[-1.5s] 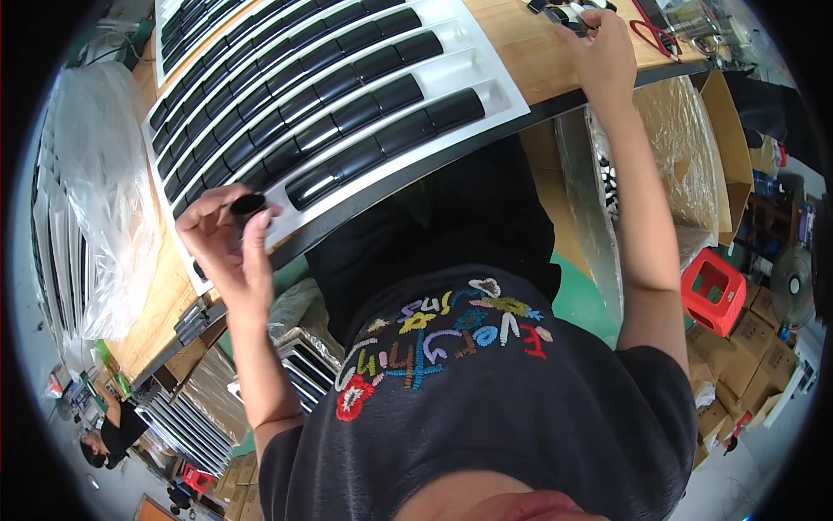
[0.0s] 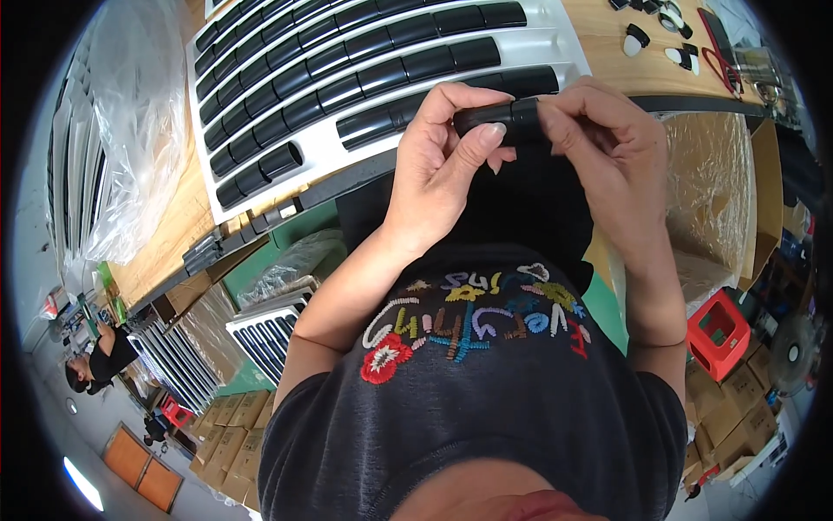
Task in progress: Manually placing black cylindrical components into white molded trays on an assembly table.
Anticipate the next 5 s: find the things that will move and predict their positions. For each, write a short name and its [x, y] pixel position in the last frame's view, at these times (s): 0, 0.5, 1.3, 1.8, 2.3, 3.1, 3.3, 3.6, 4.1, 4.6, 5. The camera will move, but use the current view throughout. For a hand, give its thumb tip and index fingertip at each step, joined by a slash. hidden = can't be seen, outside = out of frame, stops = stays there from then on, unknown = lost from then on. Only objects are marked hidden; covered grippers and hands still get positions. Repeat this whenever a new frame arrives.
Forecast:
glossy black tube: [482, 122] [504, 191] [582, 76] [557, 78] stops
glossy black tube: [280, 162] [280, 162] [284, 160] [397, 127] [482, 109] [489, 203] [451, 149] [615, 68] [597, 65] [570, 52] [577, 51]
glossy black tube: [250, 180] [250, 180] [250, 180] [250, 180] [250, 180] [250, 180] [250, 180] [260, 167] [249, 174] [305, 156] [472, 113]
white brush head with black base: [527, 119] [547, 196] hidden hidden hidden hidden hidden hidden hidden hidden hidden
white brush head with black base: [635, 39] [635, 39] [635, 39] [644, 43] [531, 100] [493, 206] hidden hidden hidden hidden hidden
left hand: [498, 129]/[502, 99] [524, 195]/[521, 157] [277, 163]/[288, 146] [395, 131]/[389, 98] [503, 119]/[484, 89] [518, 210]/[502, 184] [487, 165]/[473, 134] [264, 164]/[275, 139] [242, 185]/[249, 168] [317, 158]/[291, 134] [486, 125]/[498, 88]
right hand: [552, 110]/[541, 112] [521, 68]/[437, 121] [601, 69]/[607, 79] [646, 36]/[652, 34] [555, 119]/[551, 116] [524, 71]/[454, 124] [499, 110]/[482, 103] [625, 64]/[636, 53] [622, 65]/[623, 56] [617, 73]/[616, 68] [570, 54]/[578, 27]

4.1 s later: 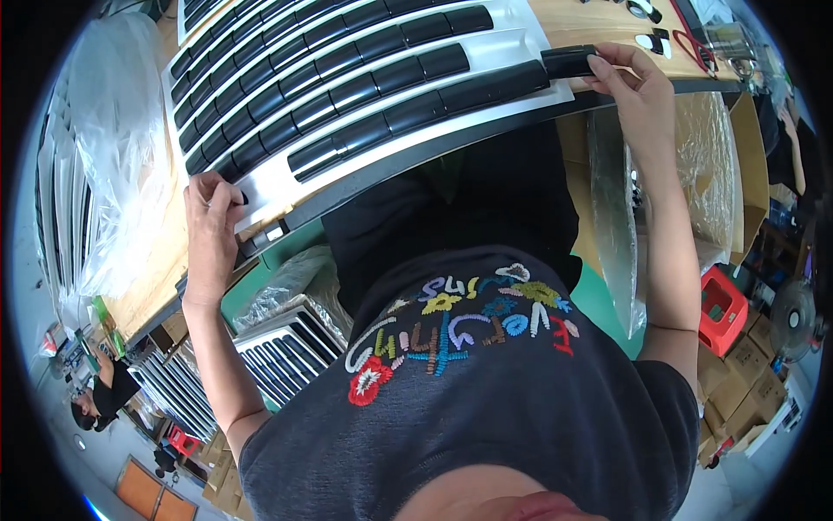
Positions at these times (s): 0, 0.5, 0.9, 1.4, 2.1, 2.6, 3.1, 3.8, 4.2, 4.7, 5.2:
glossy black tube: [568, 61] [540, 50] [547, 48] [559, 64] [499, 88] [475, 94] stops
glossy black tube: [234, 199] [287, 179] [445, 124] [521, 93] [366, 121] [403, 88] [412, 73] [345, 222] [375, 245] [393, 274] [420, 302]
white brush head with black base: hidden hidden hidden hidden outside outside [440, 174] [455, 202] [430, 222] [450, 238] [477, 274]
left hand: [228, 210]/[234, 193] [298, 179]/[272, 158] [461, 133]/[470, 95] [497, 101]/[519, 85] [380, 127]/[373, 103] [401, 97]/[402, 72] [421, 78]/[404, 59] [352, 211]/[351, 181] [398, 229]/[391, 200] [430, 243]/[426, 218] [460, 279]/[452, 249]
right hand: [593, 58]/[594, 50] [589, 67]/[587, 62] [540, 52]/[547, 24] [577, 58]/[581, 50] [522, 87]/[531, 90] outside [503, 122]/[499, 112] [455, 214]/[444, 192] [410, 237]/[397, 181] [406, 129]/[353, 177] [402, 176]/[413, 262]

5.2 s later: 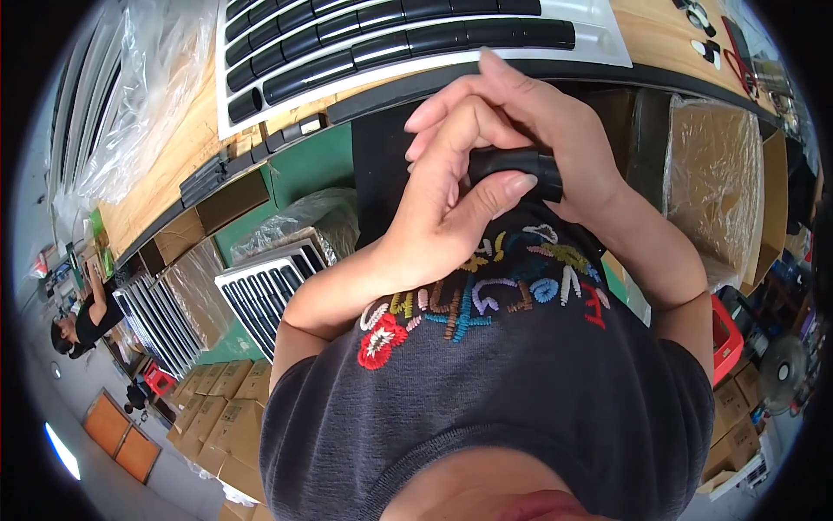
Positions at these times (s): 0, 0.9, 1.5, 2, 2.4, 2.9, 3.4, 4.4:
glossy black tube: [501, 169] [518, 146] [494, 103] [455, 88] [473, 102] [490, 105] [496, 119] [588, 24]
glossy black tube: [245, 106] [245, 106] [245, 106] [245, 106] [245, 106] [245, 106] [245, 106] [232, 87]
white brush head with black base: [549, 176] [565, 156] [541, 97] [539, 86] [526, 95] [537, 102] [527, 115] hidden
left hand: [527, 182]/[524, 146] [539, 157]/[536, 127] [511, 113]/[506, 81] [483, 100]/[471, 65] [501, 111]/[492, 78] [512, 109]/[506, 89] [525, 133]/[518, 102] [225, 92]/[199, 73]
right hand: [494, 50]/[482, 147] [576, 5]/[479, 42] [543, 118]/[539, 91] [564, 104]/[569, 78] [540, 114]/[536, 86] [550, 34]/[515, 40] [502, 4]/[444, 44] outside

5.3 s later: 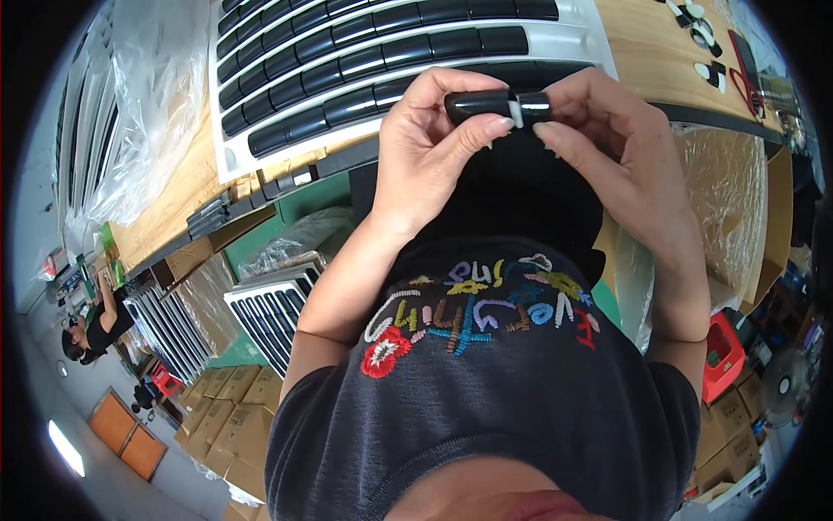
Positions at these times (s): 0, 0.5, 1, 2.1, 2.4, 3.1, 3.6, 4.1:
glossy black tube: [510, 74] hidden hidden hidden hidden [448, 40] [532, 158] [539, 247]
glossy black tube: [476, 107] [501, 159] [505, 180] [617, 78] [620, 79] [575, 76] [563, 76] [545, 76]
white brush head with black base: [530, 109] [548, 153] hidden hidden hidden hidden hidden hidden
left hand: [504, 123]/[493, 86] [517, 167]/[524, 141] [526, 179]/[522, 163] [519, 82]/[502, 50] [520, 77]/[520, 46] [472, 50]/[445, 17] [556, 195]/[549, 155] [561, 272]/[577, 236]
right hand: [550, 128]/[548, 107] [536, 9]/[467, 67] [520, 79]/[463, 119] [633, 74]/[651, 78] [642, 78]/[653, 85] [596, 71]/[606, 81] [555, 22]/[499, 65] [540, 113]/[475, 210]

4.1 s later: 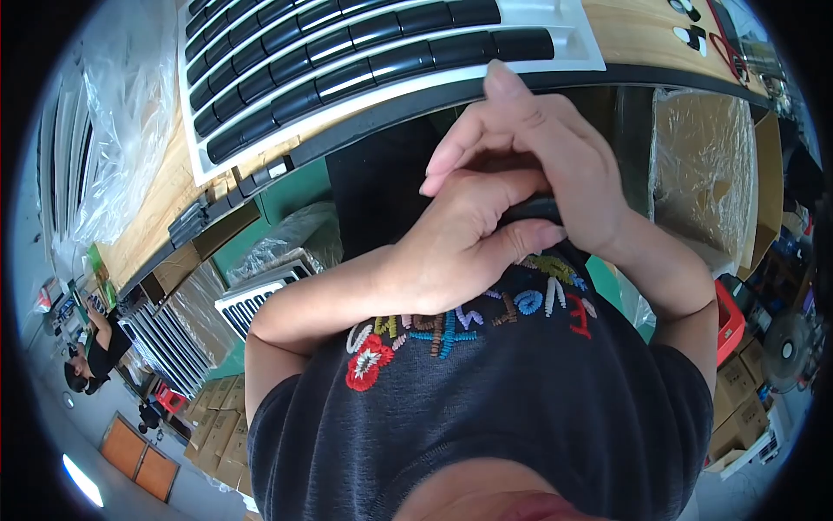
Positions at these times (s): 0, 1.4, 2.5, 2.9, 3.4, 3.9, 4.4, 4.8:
glossy black tube: [527, 214] [562, 43] [555, 37] stops
glossy black tube: [474, 13] [474, 13] [492, 7] [489, 46] [497, 82] outside [542, 3] [542, 3]
glossy black tube: [426, 7] [426, 7] [426, 7] [426, 7] [426, 7] [426, 1] outside [473, 16]
white brush head with black base: hidden [693, 35] [560, 5] [538, 52] [544, 87] hidden hidden hidden
white brush head with black base: hidden hidden hidden hidden hidden hidden outside [561, 2]
left hand: [554, 241]/[567, 201] [193, 152]/[193, 145] [527, 30]/outside [526, 62]/[506, 38] [522, 91]/[516, 70] [469, 16]/outside [441, 10]/outside [481, 19]/[482, 4]
right hand: [514, 67]/[454, 180] [586, 39]/[598, 50] [608, 18]/[607, 15] [562, 68]/[574, 69] [552, 103]/[587, 104] [562, 16]/[580, 33] outside [593, 12]/[592, 22]

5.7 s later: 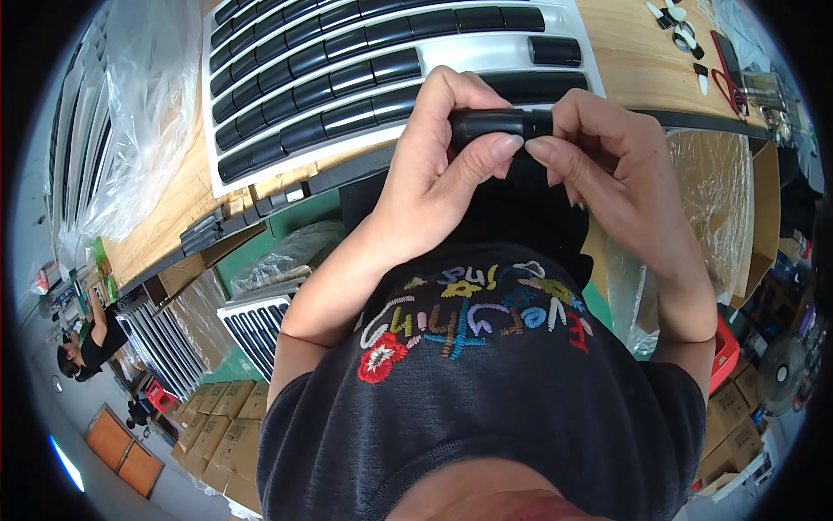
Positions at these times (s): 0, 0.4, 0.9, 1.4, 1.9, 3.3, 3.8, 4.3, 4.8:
glossy black tube: [487, 128] [480, 150] [503, 47] [503, 47] [503, 47] [503, 47] [503, 47] [503, 47] hidden
glossy black tube: [396, 65] [396, 65] [391, 57] [430, 61] [460, 86] [458, 165] [422, 85] [440, 55] hidden
glossy black tube: [351, 78] [351, 78] [351, 78] [351, 78] [351, 78] [351, 78] [351, 78] [363, 64] [392, 53]
white brush head with black base: [538, 125] [519, 150] hidden hidden hidden hidden hidden hidden hidden
white brush head with black base: hidden hidden hidden outside [511, 82] [493, 160] hidden hidden hidden
white brush head with black base: hidden hidden hidden hidden hidden hidden hidden outside [457, 30]
left hand: [516, 140]/[499, 116] [502, 165]/[490, 139] [394, 71]/[409, 57] [449, 65]/[441, 39] [486, 88]/[480, 65] [467, 151]/[474, 130] [400, 81]/[393, 59] [363, 70]/[363, 56] [410, 60]/[411, 30]
right hand: [538, 144]/[564, 158] [514, 167]/[548, 181] [554, 15]/[578, 29] outside [527, 97]/[550, 102] outside/[405, 88] [446, 64]/[443, 57] outside [493, 36]/[505, 39]

